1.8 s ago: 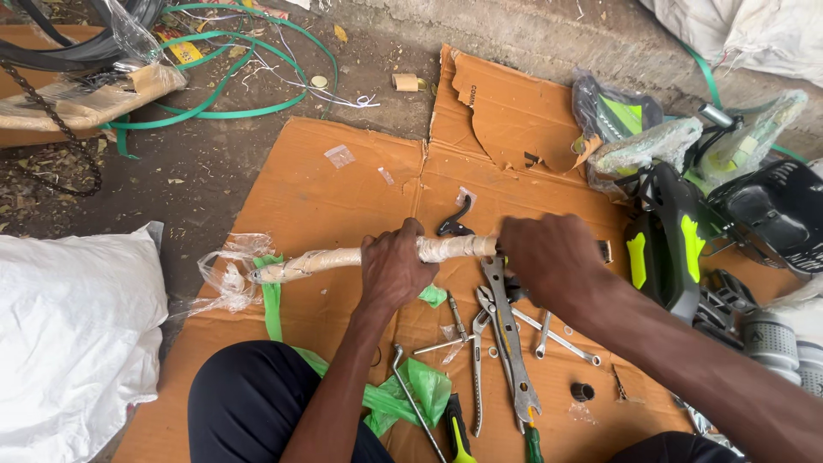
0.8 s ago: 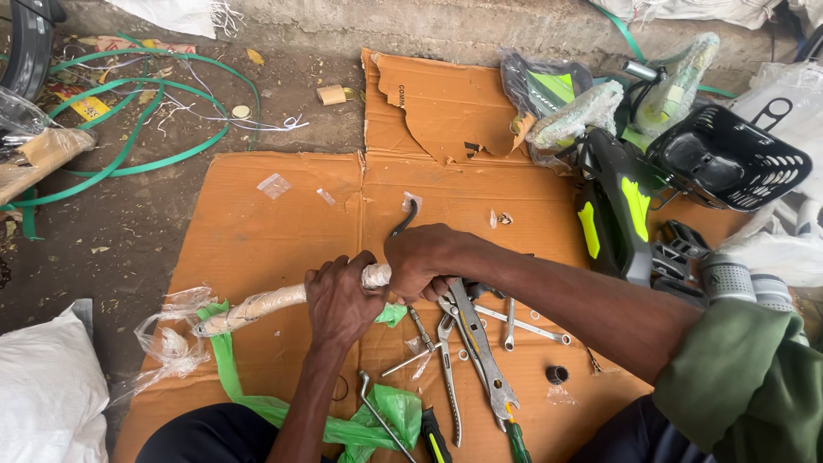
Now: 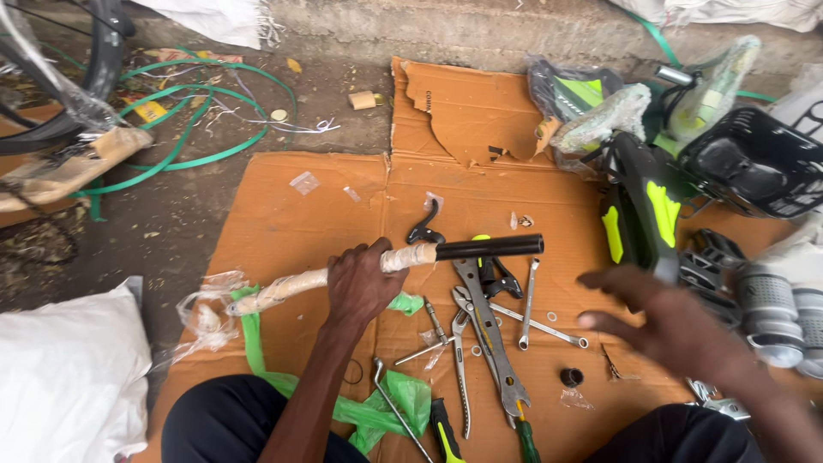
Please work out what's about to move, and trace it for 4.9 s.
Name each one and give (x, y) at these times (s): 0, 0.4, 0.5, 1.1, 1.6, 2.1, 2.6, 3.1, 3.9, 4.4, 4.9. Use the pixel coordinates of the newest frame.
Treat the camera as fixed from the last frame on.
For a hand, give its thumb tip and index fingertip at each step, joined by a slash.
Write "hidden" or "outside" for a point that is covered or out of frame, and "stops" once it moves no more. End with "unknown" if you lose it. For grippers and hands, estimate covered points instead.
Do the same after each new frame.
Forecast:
black handlebar with stem: (378, 264) (399, 259) (400, 266) (393, 268) (391, 271) (379, 269) (364, 263) (371, 255) (407, 257) (417, 280) (424, 266)
long green plastic strip: (406, 304) (421, 295) (421, 289) (425, 295) (388, 252) (381, 249) (398, 280) (399, 283) (411, 289) (416, 297) (422, 307)
left hand: (405, 269)/(389, 256) (449, 259)/(413, 245) (442, 247)/(414, 251) (382, 240)/(364, 263) (535, 305)/(486, 273) (489, 260)/(462, 253) (338, 222)/(305, 251) (350, 233)/(349, 233) (373, 225)/(355, 230) (385, 224)/(357, 229) (433, 282)/(435, 246)
right hand: (587, 321)/(588, 283) (497, 400)/(493, 381) (514, 398)/(503, 372) (539, 320)/(535, 291) (548, 262)/(539, 268) (528, 292)/(560, 250) (479, 240)/(486, 240) (417, 260)/(418, 258) (448, 272)/(445, 265) (420, 327)/(452, 320) (451, 280)/(457, 237)

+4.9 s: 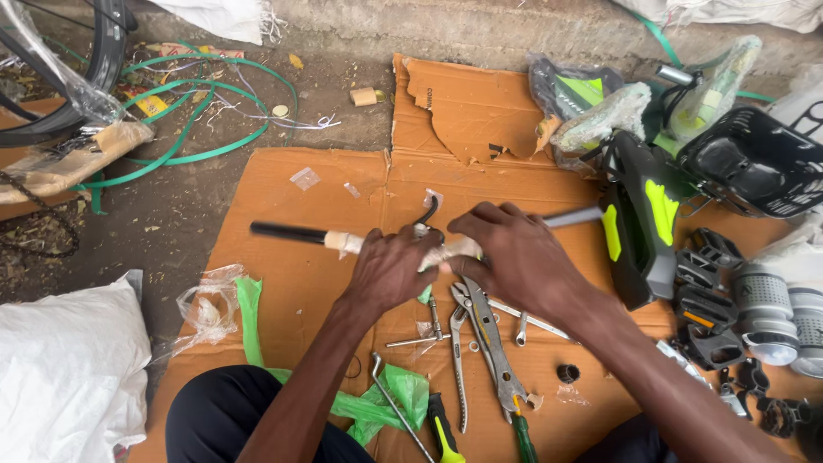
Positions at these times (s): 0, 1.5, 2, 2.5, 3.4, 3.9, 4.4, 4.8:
black handlebar with stem: (427, 255) (411, 212) (413, 215) (400, 192) (390, 190) (388, 187) (389, 194) (422, 220)
long green plastic strip: (424, 295) (402, 309) (396, 313) (411, 277) (458, 225) (463, 205) (466, 206) (481, 283)
clear plastic wrap strip: hidden (407, 283) (416, 279) (423, 274) (476, 250) (454, 261) (433, 272) (528, 160)
left hand: (436, 271)/(437, 236) (437, 179)/(453, 195) (435, 179)/(443, 208) (429, 157)/(431, 172) (405, 142)/(412, 170) (393, 145)/(397, 180) (388, 151)/(391, 182) (459, 190)/(448, 197)
right hand: (453, 266)/(460, 224) (438, 260)/(415, 244) (453, 278)/(446, 260) (439, 312)/(448, 312) (499, 291)/(490, 276) (488, 298)/(496, 245) (455, 410)/(436, 359) (596, 145)/(558, 138)

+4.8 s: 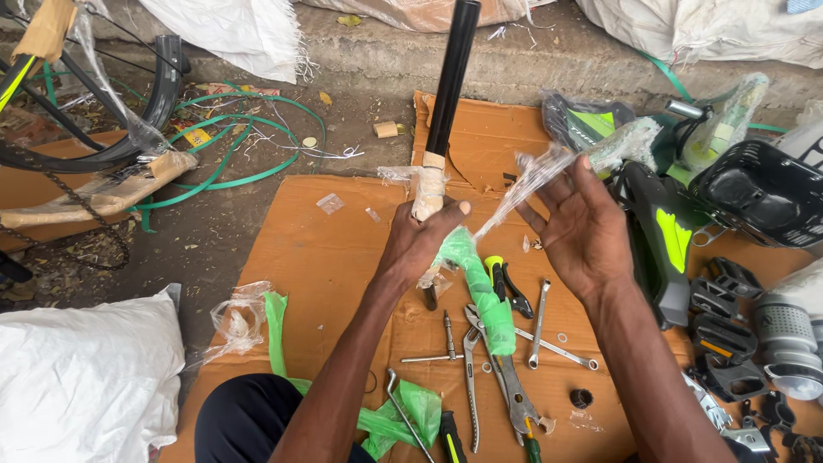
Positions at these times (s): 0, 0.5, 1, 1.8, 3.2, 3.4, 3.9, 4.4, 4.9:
black handlebar with stem: (430, 238) (422, 246) (421, 219) (426, 222) (429, 221) (421, 206) (430, 212) (425, 226) (408, 224)
long green plastic strip: (485, 298) (419, 340) (460, 233) (504, 239) (507, 220) (499, 209) (498, 248) (463, 293) (516, 260)
clear plastic wrap strip: (527, 183) (464, 272) (448, 283) (429, 306) (438, 273) (413, 432) hidden hidden hidden
left hand: (464, 211)/(455, 217) (446, 248)/(455, 241) (448, 166)/(438, 200) (451, 170)/(445, 202) (454, 183)/(455, 204) (444, 175)/(452, 189) (464, 184)/(460, 200) (455, 203)/(453, 215) (421, 189)/(428, 199)
right hand: (588, 169)/(554, 163) (471, 277)/(472, 270) (480, 309)/(461, 288) (427, 348)/(421, 325) (430, 284)/(426, 271) (444, 352)/(426, 339) (423, 426)/(410, 369) (480, 317)/(478, 329) (567, 274)/(567, 272)

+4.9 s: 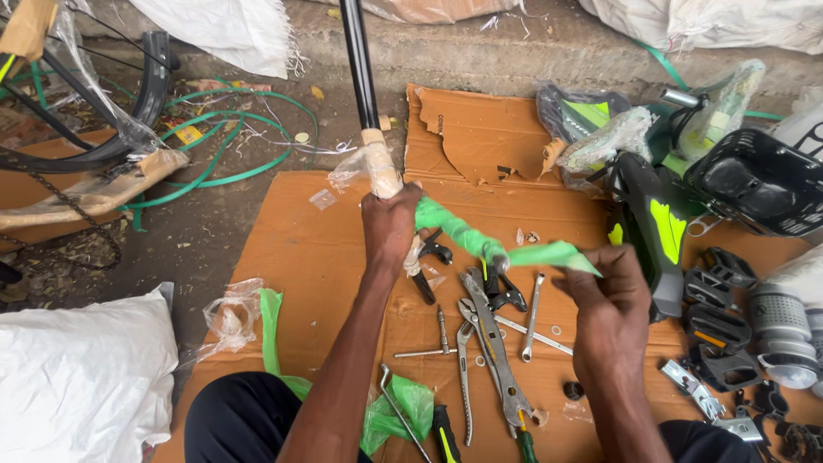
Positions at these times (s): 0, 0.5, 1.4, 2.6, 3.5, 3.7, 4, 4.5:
black handlebar with stem: (401, 219) (413, 215) (428, 211) (420, 221) (427, 219) (415, 206) (392, 205) (412, 223)
long green plastic strip: (508, 255) (514, 309) (452, 255) (460, 329) (596, 267) (611, 295) (487, 292) (409, 419)
short green plastic piece: hidden hidden (474, 222) (450, 231) (457, 212) (441, 191) (415, 194) (434, 246)
left hand: (413, 184)/(421, 194) (438, 185)/(441, 198) (457, 182)/(451, 199) (457, 198)/(448, 210) (445, 185)/(450, 195) (435, 157)/(438, 168) (406, 172)/(410, 172) (445, 198)/(440, 191)
right hand: (558, 268)/(559, 266) (638, 370)/(625, 347) (490, 366)/(480, 294) (469, 316)/(453, 291) (517, 240)/(497, 259) (504, 279)/(487, 305) (443, 351)/(448, 358) (509, 290)/(502, 294)

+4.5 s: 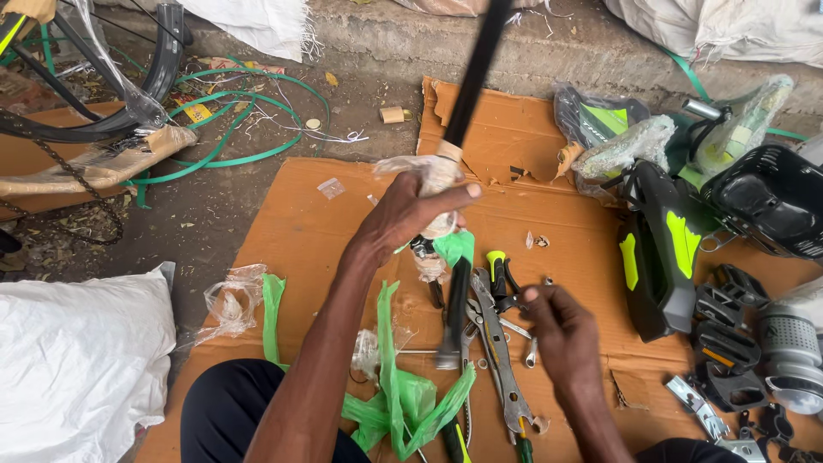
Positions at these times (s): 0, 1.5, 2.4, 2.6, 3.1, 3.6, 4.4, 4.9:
black handlebar with stem: (431, 221) (463, 220) (441, 208) (435, 209) (422, 211) (447, 216) (427, 217) (424, 219)
short green plastic piece: (453, 246) (479, 258) (485, 270) (464, 247) (485, 336) stops
left hand: (467, 198)/(461, 190) (507, 203)/(492, 216) (471, 177)/(471, 195) (465, 167)/(467, 185) (448, 172)/(450, 184) (484, 185)/(478, 195) (449, 176)/(446, 188) (442, 181)/(445, 190)
right hand: (525, 295)/(516, 298) (462, 268)/(498, 262) (468, 344)/(544, 273) (446, 343)/(509, 283) (536, 299)/(527, 281) (530, 327)/(530, 313) (522, 329)/(556, 305) (528, 274)/(545, 262)

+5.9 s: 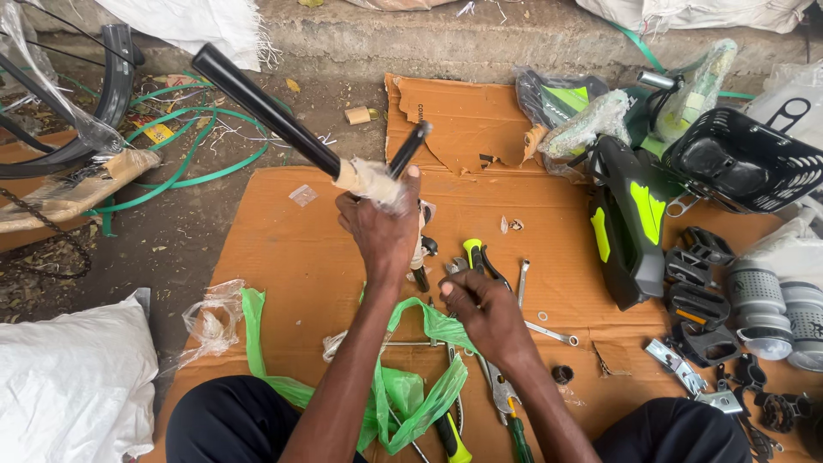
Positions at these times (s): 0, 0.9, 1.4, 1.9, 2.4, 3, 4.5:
black handlebar with stem: (399, 212) (413, 239) (414, 247) (413, 243) (379, 263) (365, 188) (372, 201)
bent metal socket wrench: (417, 449) (417, 449) (417, 449) (417, 449) (417, 449) (417, 449) (387, 410)
left hand: (420, 172)/(388, 170) (387, 224)/(400, 256) (360, 267)/(350, 267) (329, 268)/(319, 250) (399, 273)/(381, 252) (404, 145)/(388, 155) (395, 175)/(381, 203)
right hand: (443, 287)/(443, 289) (528, 244)/(532, 228) (521, 250)/(521, 232) (514, 244)/(514, 225) (553, 238)/(568, 223) (453, 365)/(456, 346) (387, 419)/(391, 413)

